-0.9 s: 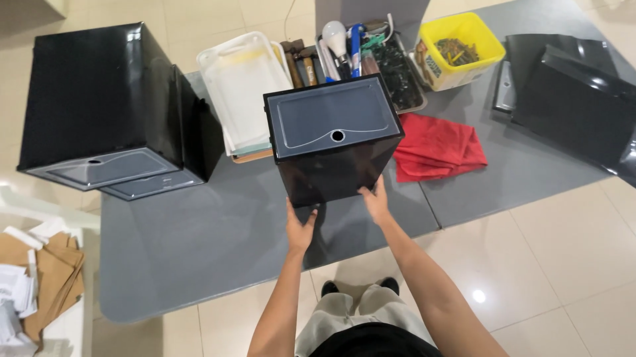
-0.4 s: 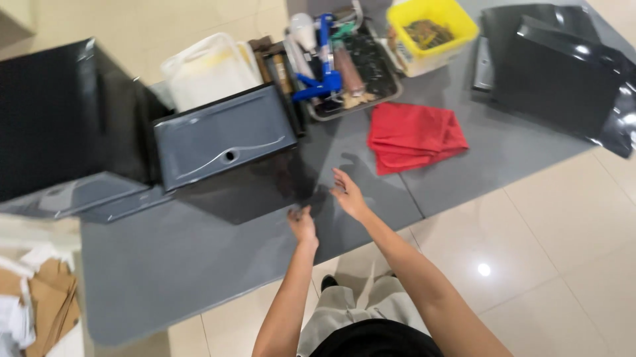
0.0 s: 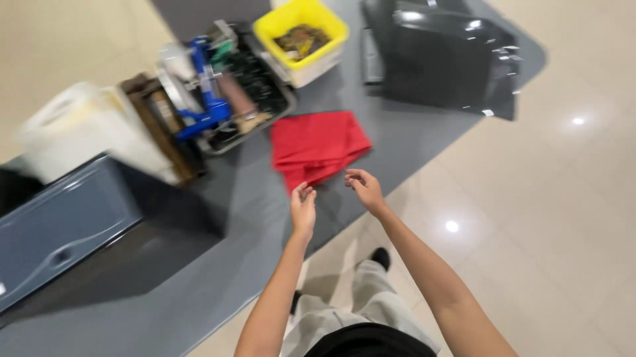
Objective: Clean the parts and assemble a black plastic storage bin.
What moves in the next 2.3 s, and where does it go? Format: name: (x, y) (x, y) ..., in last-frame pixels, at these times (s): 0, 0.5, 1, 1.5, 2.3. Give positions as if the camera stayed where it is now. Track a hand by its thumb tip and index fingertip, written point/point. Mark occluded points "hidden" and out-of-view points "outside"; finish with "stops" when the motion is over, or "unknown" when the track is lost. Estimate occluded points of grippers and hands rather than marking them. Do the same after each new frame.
flat folded black plastic bin body: (449, 65) (449, 65) (458, 72) (448, 104) (346, 190)
left hand: (313, 191)/(306, 183) (397, 153)/(389, 137) (357, 170)/(347, 159) (343, 140)/(352, 144) (293, 192)/(290, 191)
right hand: (350, 179)/(346, 171) (442, 139)/(433, 134) (449, 119)/(440, 118) (452, 153)/(452, 153) (403, 186)/(409, 183)

